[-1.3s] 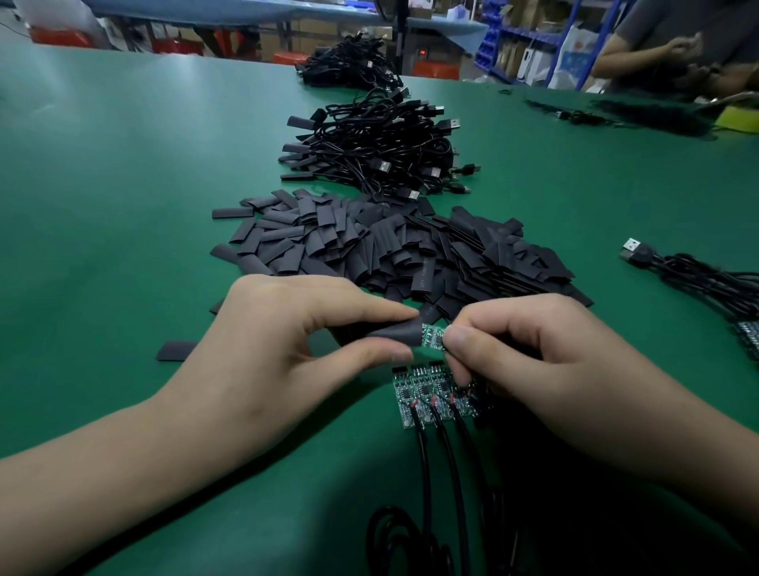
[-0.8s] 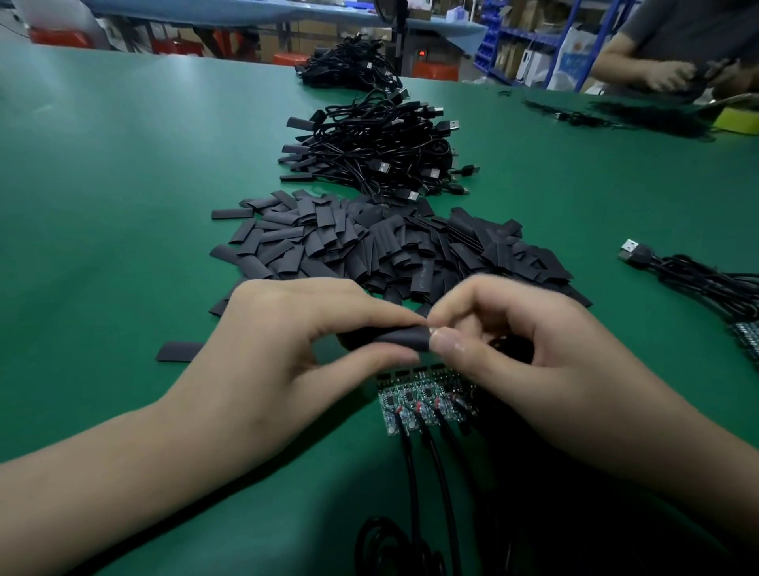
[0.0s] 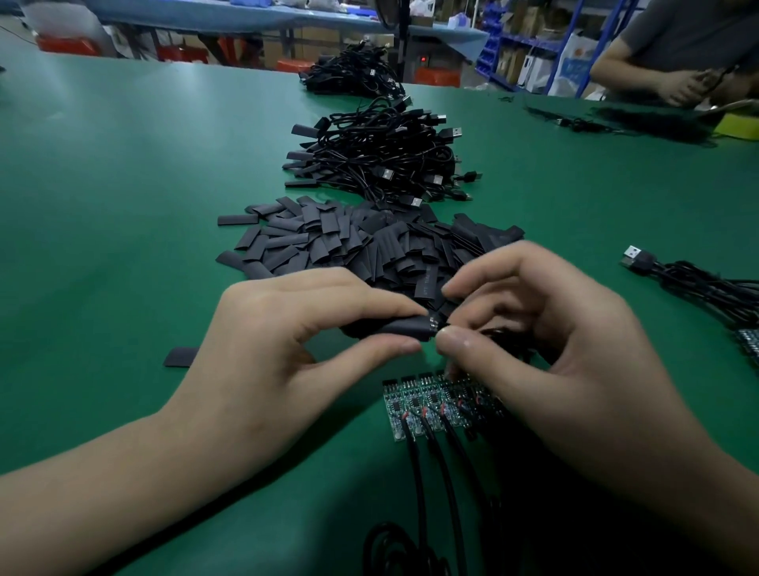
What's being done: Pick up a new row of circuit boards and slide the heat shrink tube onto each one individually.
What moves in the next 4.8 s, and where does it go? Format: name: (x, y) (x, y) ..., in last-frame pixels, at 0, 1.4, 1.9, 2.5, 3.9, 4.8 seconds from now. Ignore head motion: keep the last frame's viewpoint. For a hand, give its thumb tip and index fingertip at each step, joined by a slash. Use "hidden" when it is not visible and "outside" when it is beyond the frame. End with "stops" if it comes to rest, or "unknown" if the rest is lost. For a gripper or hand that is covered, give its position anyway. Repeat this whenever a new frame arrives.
row of green circuit boards with black cables: (432, 404) (432, 404) (432, 397) (446, 359) (440, 347) (445, 355)
small circuit board with black USB cable: (434, 324) (417, 314) (400, 88) (332, 124) hidden hidden
black heat shrink tube: (397, 328) (391, 281) (377, 75) (313, 118) hidden hidden
small circuit board with black USB cable: hidden hidden hidden hidden (397, 346) (391, 316)
left hand: (413, 338)/(417, 311) (406, 322)/(394, 214) (498, 442)/(418, 371) (425, 354)/(431, 329) (408, 349)/(426, 308) (388, 321)/(411, 277)
right hand: (443, 338)/(449, 312) (440, 341)/(441, 319) (415, 95)/(409, 81) (336, 98)/(340, 73) (421, 347)/(413, 351) (425, 366)/(408, 367)

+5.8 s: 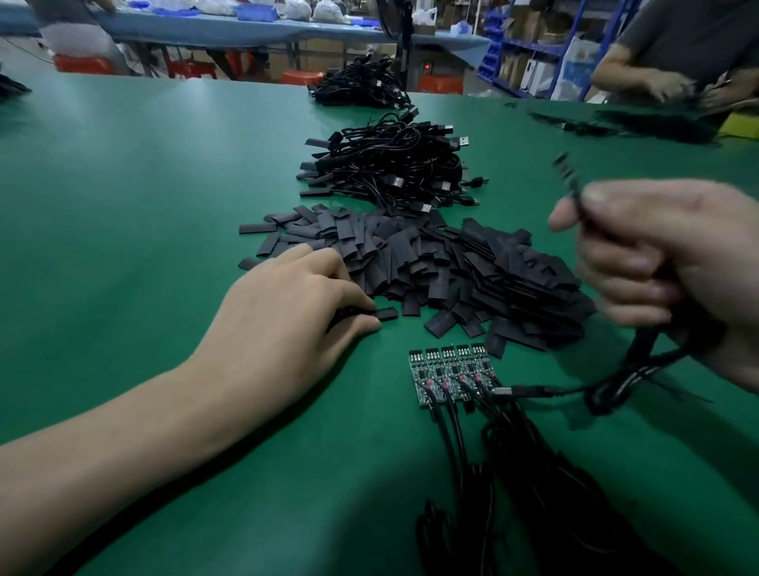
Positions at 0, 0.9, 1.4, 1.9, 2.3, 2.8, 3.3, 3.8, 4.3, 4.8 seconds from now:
small circuit board with black USB cable: (568, 177) (484, 252) (465, 319) (461, 333) (452, 352) (450, 328) (451, 325) (453, 323) (443, 317) (437, 322)
black heat shrink tube: (375, 315) (413, 305) (416, 317) (418, 329) (422, 352) (413, 330) (411, 324) (415, 322) (424, 291) (426, 289)
left hand: (388, 320)/(380, 309) (426, 318)/(425, 286) (432, 334)/(436, 301) (427, 347)/(427, 311) (440, 365)/(446, 339) (431, 340)/(434, 314) (429, 331)/(434, 311) (429, 327)/(435, 303) (438, 324)/(418, 230) (428, 343)/(401, 243)
right hand: (575, 187)/(564, 266) (493, 256)/(475, 318) (481, 299)/(462, 349) (467, 312)/(455, 360) (451, 348)/(440, 381) (460, 334)/(466, 342) (451, 333)/(462, 336) (454, 338)/(459, 323) (446, 335)/(449, 343) (435, 335)/(444, 348)

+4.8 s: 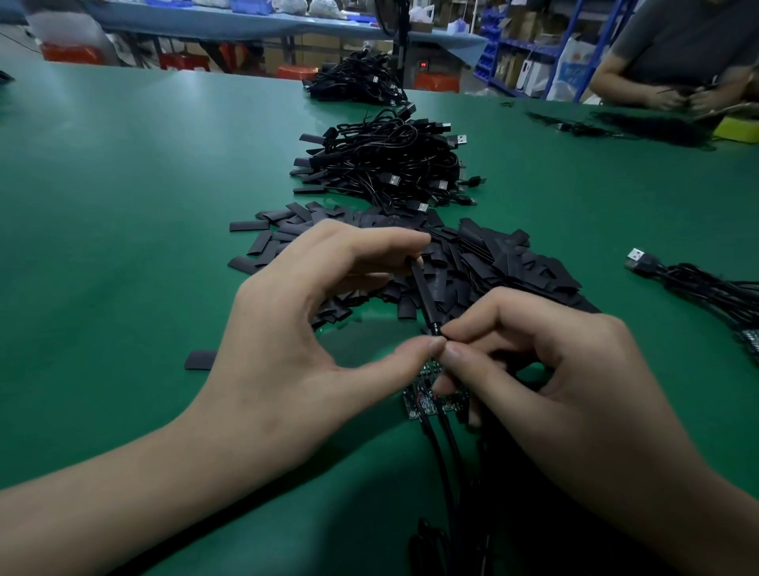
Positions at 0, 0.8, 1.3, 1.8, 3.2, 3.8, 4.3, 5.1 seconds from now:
row of green circuit boards with black cables: (435, 391) (435, 391) (435, 391) (435, 391) (435, 325) (443, 325) (452, 331) (445, 359)
small circuit board with black USB cable: (435, 328) (437, 330) (427, 320) (417, 318) (400, 104) stops
black heat shrink tube: (423, 293) (423, 303) (422, 299) (407, 293) (413, 96) stops
small circuit board with black USB cable: hidden hidden hidden hidden hidden (406, 326) (411, 326) (647, 74)
left hand: (425, 350)/(398, 245) (425, 331)/(426, 264) (433, 325)/(429, 263) (440, 327)/(402, 245) (428, 343)/(430, 306) (415, 333)/(423, 310) (432, 334)/(433, 305) (363, 296)/(344, 294)
right hand: (433, 343)/(442, 356) (439, 351)/(445, 347) (434, 353)/(449, 367) (444, 371)/(447, 363) (360, 132)/(358, 158) (423, 333)/(416, 330) (430, 340)/(417, 333) (654, 108)/(598, 167)

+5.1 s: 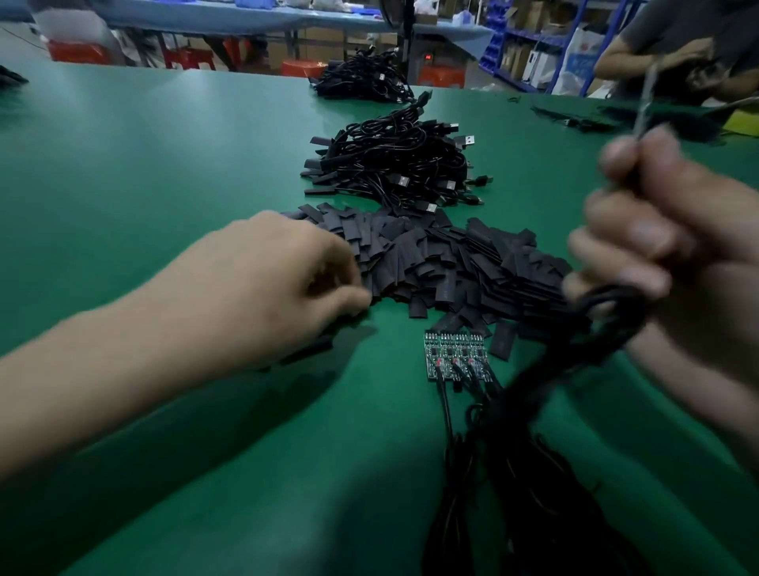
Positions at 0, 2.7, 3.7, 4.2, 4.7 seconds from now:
small circuit board with black USB cable: (646, 101) (455, 336) (455, 320) stops
black heat shrink tube: hidden (428, 338) (418, 321) stops
left hand: (379, 299)/(359, 296) (446, 346)/(440, 325) (434, 335)/(444, 307) (431, 332)/(441, 303) (437, 333)/(447, 301)
right hand: (653, 131)/(601, 184) (454, 335)/(449, 347) (475, 325)/(467, 327) unknown

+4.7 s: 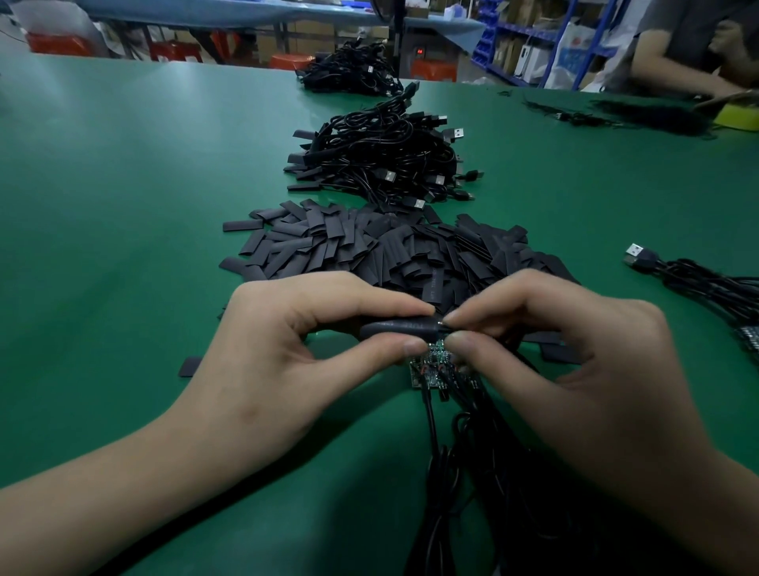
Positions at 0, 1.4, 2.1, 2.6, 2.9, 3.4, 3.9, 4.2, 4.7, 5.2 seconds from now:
row of green circuit boards with black cables: (438, 366) (438, 366) (438, 366) (438, 366) (421, 348) (425, 337) (431, 330) (432, 337) (423, 371) (423, 371)
small circuit board with black USB cable: (441, 325) (415, 316) (420, 315) (560, 35) (379, 61) (332, 111) stops
black heat shrink tube: (401, 329) (395, 283) (402, 285) (531, 23) (371, 36) (319, 104) stops
small circuit board with black USB cable: hidden hidden hidden hidden hidden hidden (402, 334) (405, 339) (394, 288) (563, 169)
left hand: (419, 340)/(430, 305) (421, 322)/(383, 211) (425, 324)/(389, 217) (464, 383)/(437, 323) (448, 361)/(425, 328) (433, 358)/(430, 318) (416, 353)/(422, 328) (417, 345)/(429, 320) (419, 304)/(398, 275) (373, 282)/(363, 292)
right hand: (441, 331)/(444, 327) (433, 349)/(430, 352) (436, 338)/(437, 354) (579, 24)/(569, 34) (384, 54)/(386, 53) (360, 140)/(363, 148) (424, 333)/(405, 334) (429, 334)/(404, 333) (396, 364)/(386, 322) (582, 202)/(571, 240)

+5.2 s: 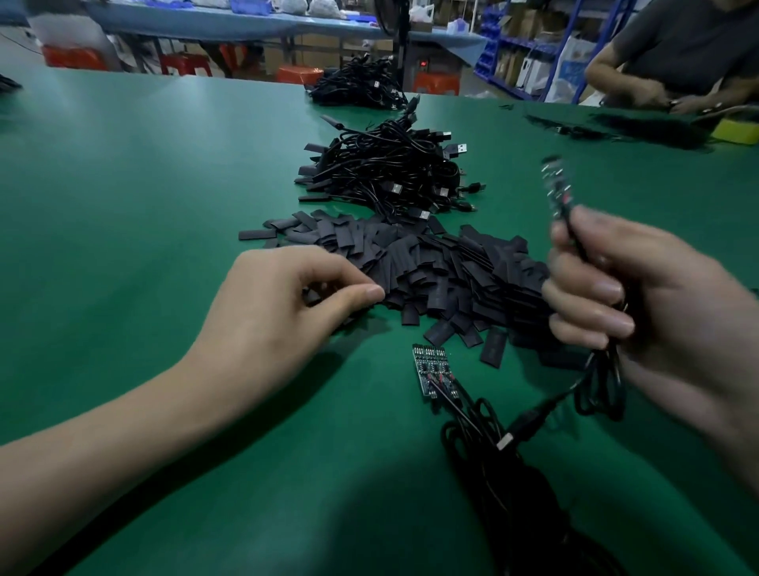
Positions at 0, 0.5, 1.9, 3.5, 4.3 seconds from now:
small circuit board with black USB cable: (557, 188) (475, 304) (464, 278) (453, 356) (449, 330)
black heat shrink tube: hidden hidden (415, 327) (424, 358) (415, 330)
left hand: (383, 288)/(374, 298) (383, 344)/(454, 308) (425, 339)/(417, 310) (439, 359)/(428, 343) (426, 336)/(430, 312)
right hand: (575, 217)/(565, 251) (464, 331)/(490, 334) (468, 304)/(440, 340) (447, 358)/(451, 366) (447, 346)/(458, 329)

